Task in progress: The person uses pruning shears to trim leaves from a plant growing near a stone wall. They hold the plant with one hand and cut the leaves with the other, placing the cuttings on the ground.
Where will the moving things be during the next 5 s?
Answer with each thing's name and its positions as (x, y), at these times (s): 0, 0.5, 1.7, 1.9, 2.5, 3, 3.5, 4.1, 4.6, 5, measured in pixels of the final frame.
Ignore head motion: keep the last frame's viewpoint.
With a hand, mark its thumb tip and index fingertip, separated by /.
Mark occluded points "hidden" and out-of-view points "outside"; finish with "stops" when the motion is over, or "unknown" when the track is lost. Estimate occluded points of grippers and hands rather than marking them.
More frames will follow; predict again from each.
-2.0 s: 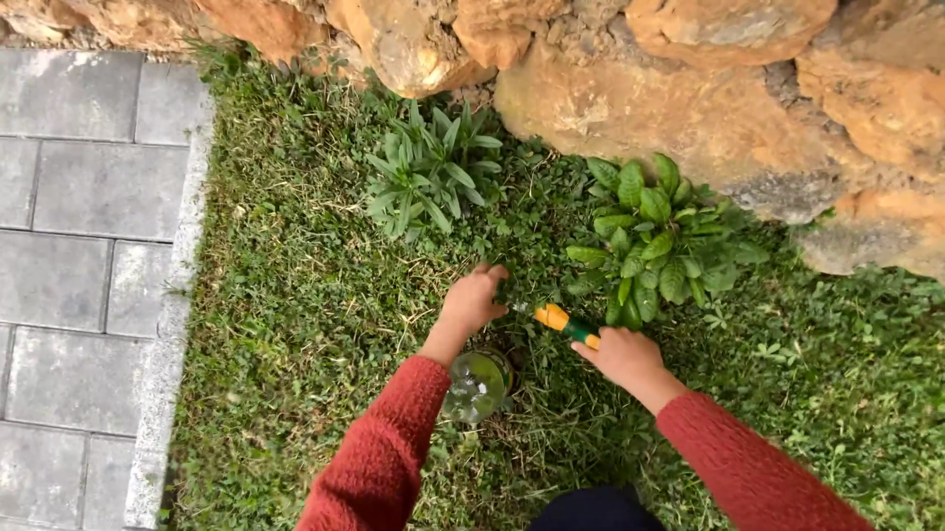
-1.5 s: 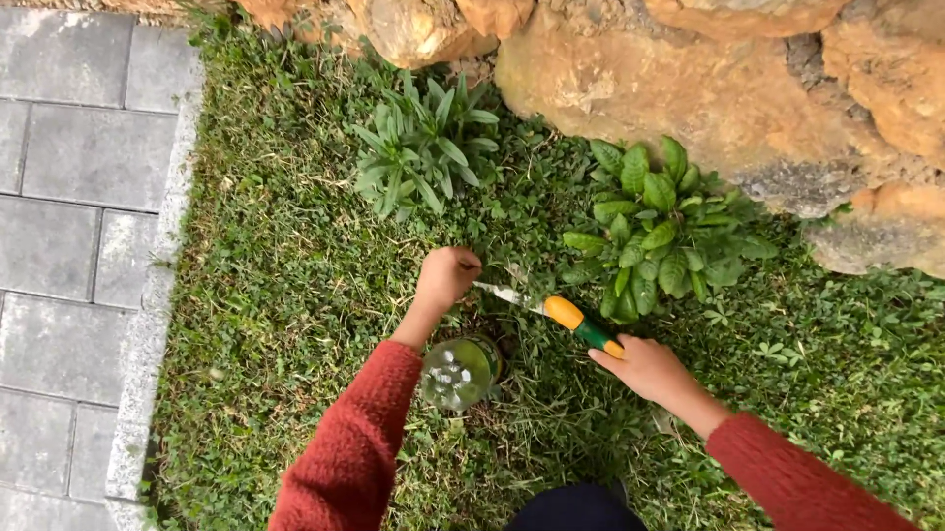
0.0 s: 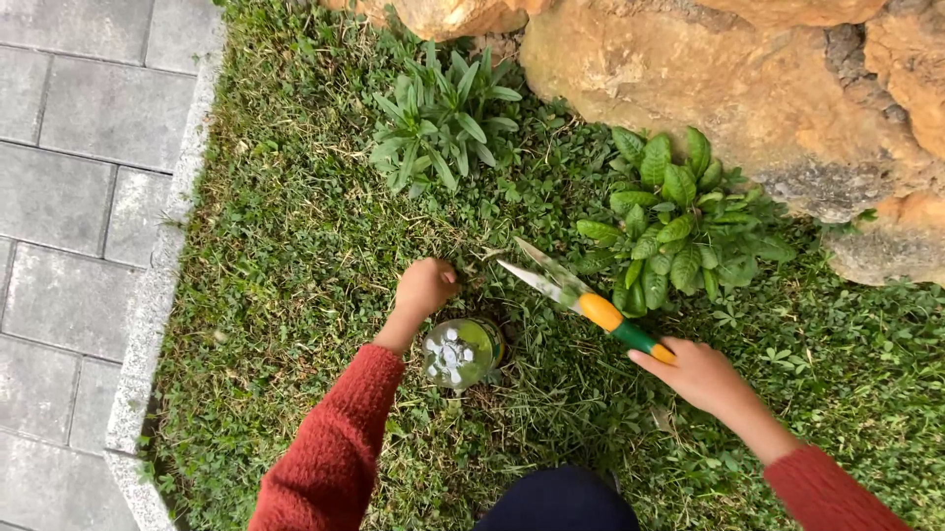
yellow and green garden shears: (598, 310) (572, 314) (526, 299) (539, 302) (550, 306) (516, 306) (565, 305) (511, 299) (487, 298) (468, 296)
left hand: (457, 291)/(454, 284) (460, 287)/(462, 281) (454, 280)/(458, 273) (416, 269)/(421, 261) (421, 291)/(428, 285) (407, 283)/(411, 275) (441, 318)/(450, 265) (418, 282)/(424, 271) (405, 283)/(411, 273) (413, 282)/(419, 271)
right hand: (634, 362)/(656, 371) (606, 357)/(630, 363) (558, 335)/(585, 329) (577, 341)/(600, 333) (588, 342)/(613, 337) (553, 339)/(577, 331) (609, 341)/(638, 342) (552, 331)/(575, 329) (526, 325)/(547, 316) (509, 332)/(524, 320)

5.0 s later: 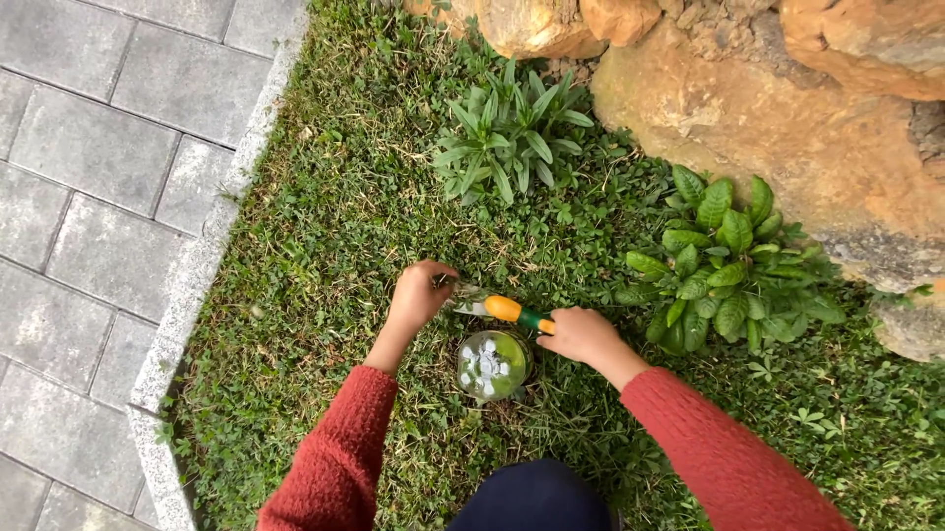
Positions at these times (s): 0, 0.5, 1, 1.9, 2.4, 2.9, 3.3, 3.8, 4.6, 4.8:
yellow and green garden shears: (502, 308) (493, 309) (570, 330) (562, 305) (561, 308) (622, 358) (658, 391) (620, 339) (594, 310) (591, 310)
left hand: (450, 287)/(458, 276) (451, 286)/(456, 276) (490, 282)/(491, 272) (503, 276)/(509, 272) (492, 277)/(497, 274) (530, 295)/(547, 266) (543, 290)/(551, 279) (535, 289)/(543, 282) (510, 276)/(518, 269) (508, 277)/(515, 270)
right hand: (539, 350)/(554, 341) (531, 348)/(546, 340) (601, 379)/(621, 384) (585, 349)/(605, 359) (584, 355)/(603, 360) (644, 410)/(666, 423) (683, 458)/(703, 466) (639, 390)/(655, 402) (607, 357)/(630, 370) (608, 357)/(632, 369)

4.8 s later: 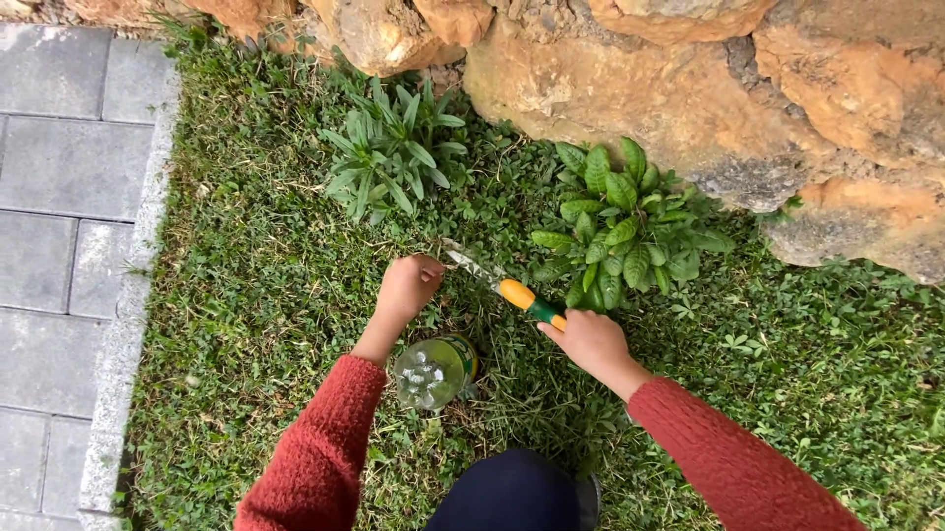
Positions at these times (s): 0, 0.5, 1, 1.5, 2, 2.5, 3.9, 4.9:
yellow and green garden shears: (515, 294) (566, 324) (594, 339) (557, 307) (542, 293) (565, 314) (568, 313) (553, 295)
left hand: (436, 282)/(442, 273) (471, 273)/(477, 241) (489, 260)/(497, 253) (482, 261)/(490, 259) (487, 262)/(493, 260) (488, 269)/(489, 255) (509, 265)/(513, 262) (477, 256)/(486, 249)
right hand: (539, 333)/(566, 338) (596, 370)/(625, 366) (618, 389)/(636, 408) (578, 354)/(602, 360) (561, 334)/(585, 343) (586, 363)/(611, 365) (591, 359)/(611, 374) (576, 337)/(597, 355)

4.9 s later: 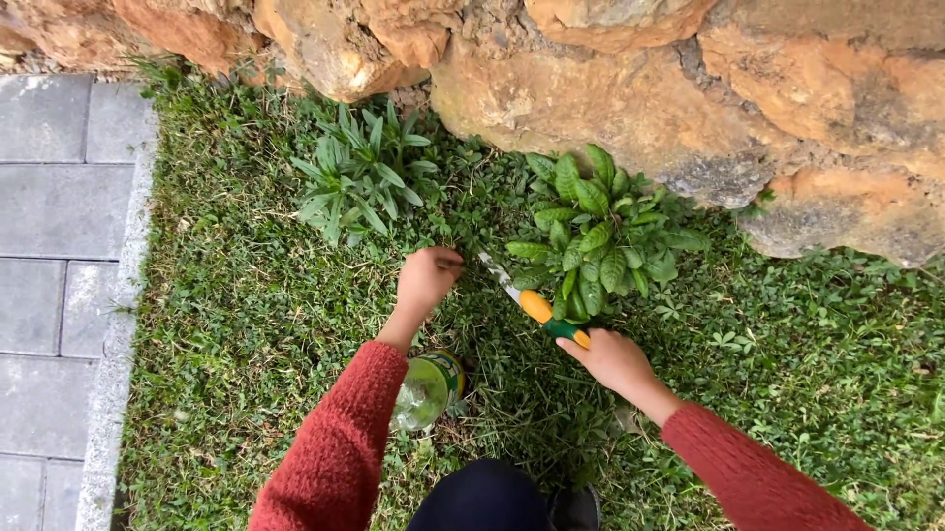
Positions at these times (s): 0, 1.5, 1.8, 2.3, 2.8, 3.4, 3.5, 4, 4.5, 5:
yellow and green garden shears: (534, 305) (494, 292) (485, 282) (477, 286) (508, 296) (493, 298) (480, 292) (471, 289) (493, 279) (454, 267)
left hand: (458, 272)/(466, 263) (434, 270)/(428, 244) (424, 266)/(429, 263) (423, 267)/(429, 262) (398, 285)/(393, 292) (409, 278)/(413, 272) (407, 279)/(413, 274) (399, 285)/(402, 281) (404, 253)/(388, 243) (387, 252)/(389, 248)
right hand: (559, 346)/(584, 363) (520, 332)/(547, 338) (507, 320)/(535, 327) (502, 322)/(531, 326) (540, 333)/(566, 340) (525, 331)/(553, 333) (512, 327)/(540, 325) (500, 328)/(530, 326) (524, 318)/(551, 325) (483, 296)/(513, 301)

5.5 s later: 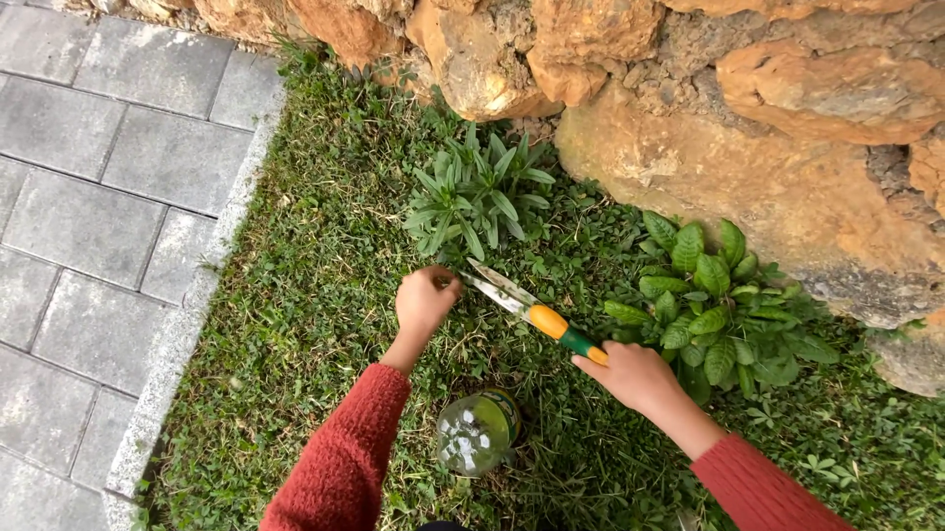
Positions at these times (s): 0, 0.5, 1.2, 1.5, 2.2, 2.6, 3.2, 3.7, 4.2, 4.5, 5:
yellow and green garden shears: (546, 320) (572, 326) (535, 297) (540, 305) (523, 306) (531, 315) (534, 321) (519, 316) (495, 307) (495, 302) (521, 325)
left hand: (460, 288)/(461, 285) (482, 262)/(468, 249) (462, 266)/(464, 264) (456, 279)/(456, 275) (439, 282)/(444, 245) (451, 288)/(446, 260) (441, 304)/(444, 301) (434, 304)/(439, 298) (429, 305)/(436, 298) (426, 304)/(433, 298) (460, 300)/(461, 297)
right hand: (579, 363)/(605, 375) (594, 376)/(622, 390) (558, 336)/(584, 349) (567, 347)/(592, 359) (547, 342)/(578, 350) (561, 359)/(585, 368) (565, 361)/(590, 373) (550, 356)/(577, 358) (521, 348)/(550, 346) (521, 343)/(547, 345) (543, 372)/(573, 382)

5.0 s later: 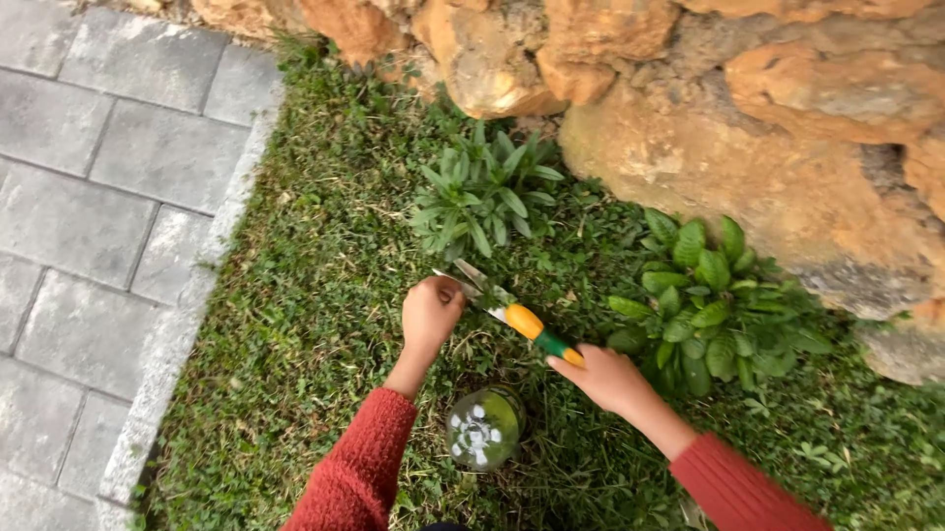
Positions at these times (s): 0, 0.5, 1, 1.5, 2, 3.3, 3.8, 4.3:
yellow and green garden shears: (523, 320) (592, 359) (639, 409) (641, 393) (613, 350) (594, 320) (626, 356) (617, 348)
left hand: (460, 296)/(460, 293) (523, 305)/(516, 270) (550, 322)/(574, 276) (568, 299)/(579, 296) (563, 307)/(566, 306) (549, 272)/(541, 264) (521, 276)/(520, 241) (519, 273)/(521, 268)
right hand: (546, 365)/(574, 375) (615, 411)/(635, 424) (659, 471)/(680, 495) (656, 445)/(667, 471) (631, 401)/(644, 419) (606, 373)/(622, 391) (659, 413)/(667, 428) (650, 397)/(658, 408)

